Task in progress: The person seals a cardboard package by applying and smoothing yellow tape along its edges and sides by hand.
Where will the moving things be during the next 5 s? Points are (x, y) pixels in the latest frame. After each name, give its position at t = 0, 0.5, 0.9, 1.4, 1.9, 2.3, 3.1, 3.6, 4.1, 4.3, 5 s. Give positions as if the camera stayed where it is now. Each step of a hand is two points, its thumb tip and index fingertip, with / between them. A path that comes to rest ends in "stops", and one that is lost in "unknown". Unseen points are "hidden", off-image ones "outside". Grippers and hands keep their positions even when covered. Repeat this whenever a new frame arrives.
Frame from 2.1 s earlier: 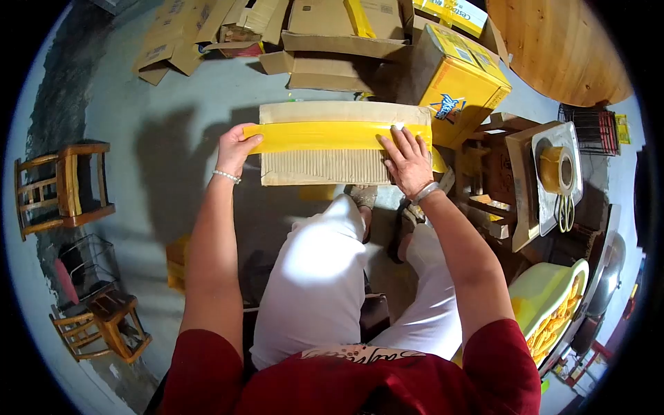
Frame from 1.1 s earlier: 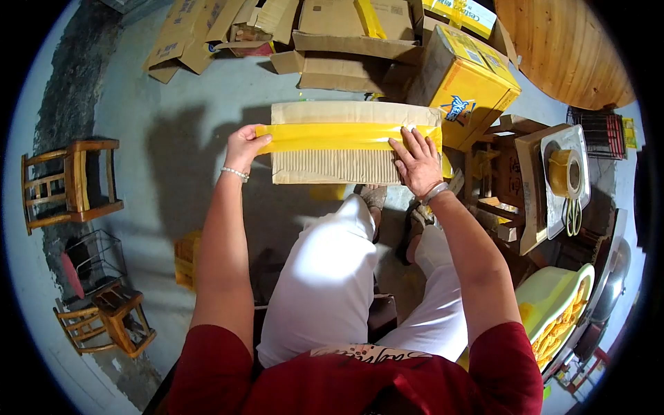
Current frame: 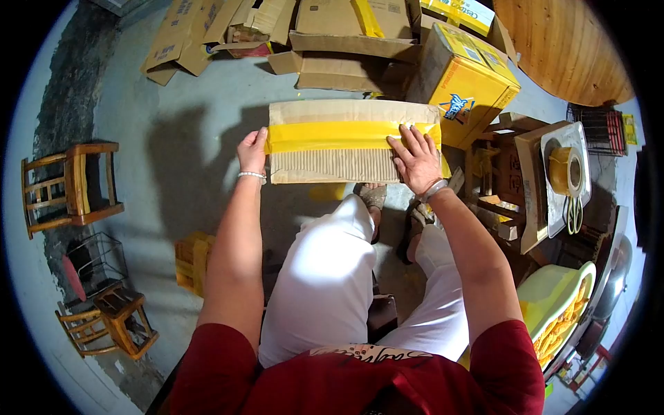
left hand: (263, 129)/(266, 133) (261, 129)/(267, 133) (263, 136)/(266, 134) (264, 137)/(267, 134) (263, 138)/(268, 137) (263, 138)/(269, 137) (265, 138)/(266, 135) (264, 136)/(266, 135) (263, 139)/(267, 135) stops
right hand: (398, 160)/(393, 139) (449, 140)/(457, 131) (437, 141)/(435, 137) (445, 142)/(443, 141) (439, 144)/(435, 146) stops

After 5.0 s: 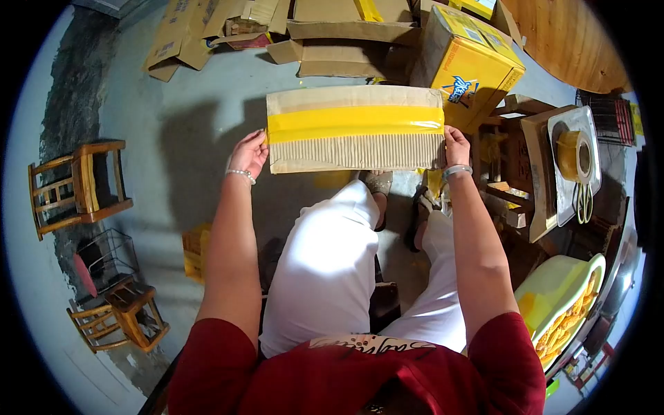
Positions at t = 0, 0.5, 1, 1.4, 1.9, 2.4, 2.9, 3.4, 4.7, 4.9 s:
brown corrugated cardboard box: (356, 129) (357, 128) (356, 126) (361, 122) (373, 123) (374, 131) (366, 127) (358, 126) (361, 114) (348, 120)
long yellow tape strip: (356, 121) (357, 120) (357, 120) (362, 116) (374, 119) (374, 125) (366, 120) (358, 118) (362, 105) (349, 111)
left hand: (262, 132)/(264, 130) (262, 132)/(264, 133) (336, 160)/(342, 141) (359, 141)/(362, 118) (393, 142)/(399, 121) (421, 165)/(429, 140) (430, 172)/(435, 147) (273, 154)/(268, 153) (271, 136)/(267, 133) (263, 151)/(258, 148)
right hand: (445, 128)/(441, 128) (455, 130)/(452, 129) (381, 156)/(378, 138) (400, 137)/(401, 116) (413, 171)/(409, 152) (460, 187)/(460, 177) (456, 169)/(455, 161) (442, 156)/(444, 155) (420, 176)/(434, 149) (410, 178)/(422, 152)

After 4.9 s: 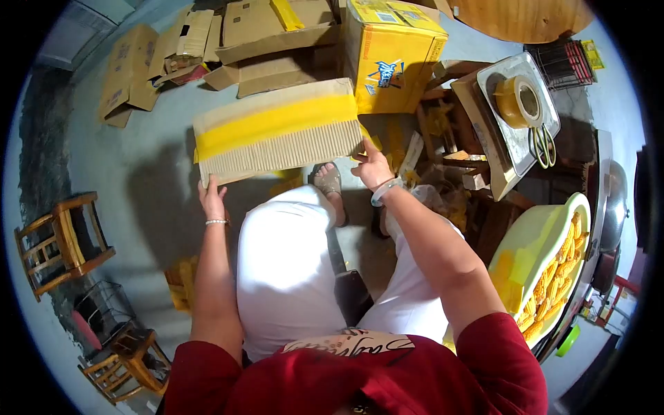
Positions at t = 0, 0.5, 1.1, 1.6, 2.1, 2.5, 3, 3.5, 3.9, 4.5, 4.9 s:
shorter yellow tape strip: (286, 182) (286, 182) (286, 182) (286, 182) (279, 187) (271, 193) (259, 202) (296, 206) (206, 205) (198, 204) (201, 202)
left hand: (210, 175)/(207, 173) (206, 182)/(202, 178) (230, 203)/(235, 203) (274, 211)/(274, 206) (305, 187)/(304, 180) (296, 193)/(296, 189) (251, 199)/(254, 193) (291, 199)/(293, 205) (192, 189)/(189, 189) (195, 184)/(195, 154) (198, 186)/(202, 161)
right hand: (347, 168)/(355, 140) (358, 169)/(354, 153) (334, 176)/(343, 163) (329, 161)/(336, 150) (331, 158)/(338, 148) (331, 159)/(338, 148) (337, 176)/(337, 166) (367, 125)/(380, 107) (348, 124)/(355, 112) stops

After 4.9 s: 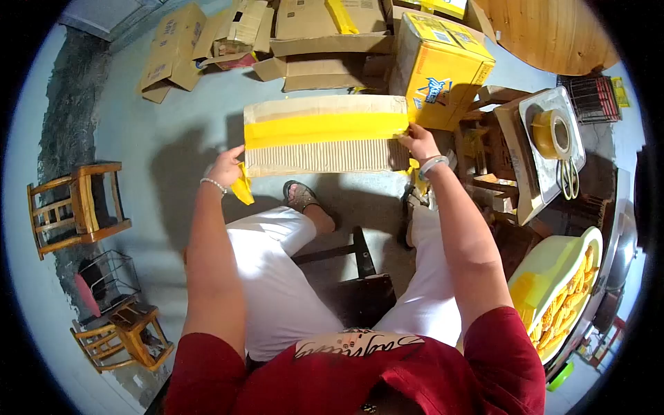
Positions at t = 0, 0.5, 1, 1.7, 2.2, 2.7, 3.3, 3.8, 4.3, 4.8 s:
shorter yellow tape strip: (242, 187) (247, 190) (325, 226) (333, 193) (339, 191) (343, 184) (359, 168) (352, 165) (362, 181) (371, 153)
left hand: (240, 171)/(248, 147) (244, 179)/(256, 155) (320, 215)/(320, 211) (332, 187)/(325, 185) (340, 181)/(329, 184) (346, 175)/(335, 181) (348, 169)/(335, 178) (347, 169)/(330, 176) (360, 181)/(347, 187) (347, 155)/(350, 143)
right hand: (398, 135)/(403, 125) (422, 141)/(422, 114) (423, 129)/(416, 117) (344, 200)/(361, 199) (375, 165)/(374, 163) (365, 171)/(366, 169) (412, 141)/(411, 143) (446, 130)/(443, 128) (361, 193)/(362, 180) (374, 161)/(378, 156)

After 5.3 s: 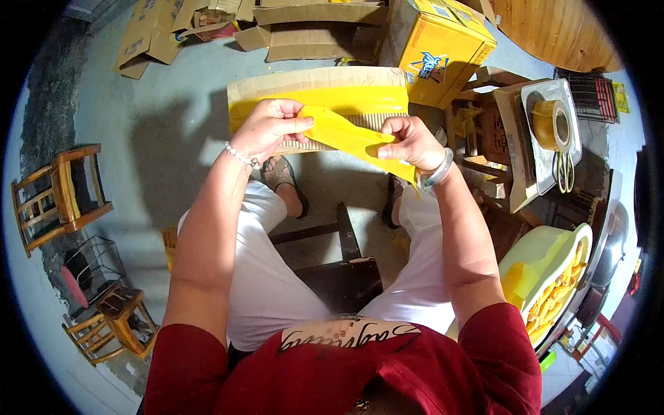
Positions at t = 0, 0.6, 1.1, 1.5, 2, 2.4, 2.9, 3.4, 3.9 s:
shorter yellow tape strip: (355, 141) (354, 130) (378, 163) (362, 155) (364, 157) (363, 163) (362, 144) (335, 124) (334, 118)
left hand: (309, 122)/(315, 119) (274, 88)/(281, 88) (375, 183)/(391, 137) (361, 163)/(366, 163) (360, 167)/(365, 168) (359, 178)/(367, 167) (348, 168)/(349, 161) (335, 162)/(335, 159) (331, 170)/(328, 164)
right hand: (376, 156)/(385, 147) (395, 153)/(393, 148) (387, 163)/(377, 157) (427, 129)/(419, 107) (405, 138)/(398, 127) (393, 138)/(391, 136) (397, 102)/(397, 106) (340, 69)/(338, 64) (330, 56)/(325, 51)

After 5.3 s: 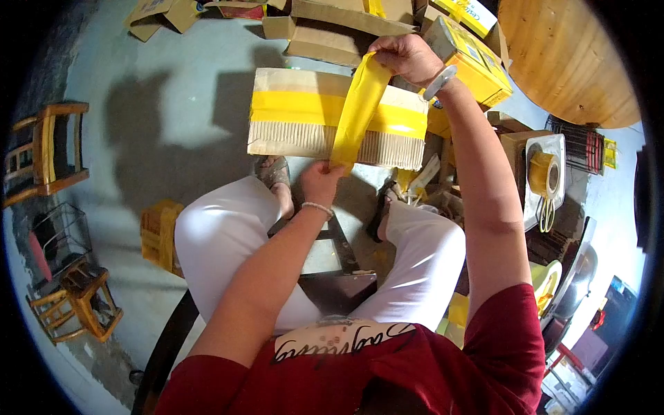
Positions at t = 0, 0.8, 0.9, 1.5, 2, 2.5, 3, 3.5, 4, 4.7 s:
left hand: (341, 168)/(336, 167) (341, 163)/(335, 166) (339, 167)/(333, 167) (340, 165)/(336, 165) (341, 166)/(339, 167) (339, 173)/(334, 175) (341, 183)/(336, 182) (349, 214)/(335, 207) (344, 67)/(337, 55) (346, 73)/(336, 74)
right hand: (377, 58)/(371, 52) (361, 58)/(357, 55) (357, 58)/(353, 54) (347, 71)/(345, 68) (356, 58)/(353, 53) (382, 55)/(377, 53) (363, 59)/(359, 55) (356, 62)/(352, 60) (359, 68)/(356, 63) (362, 71)/(357, 58)

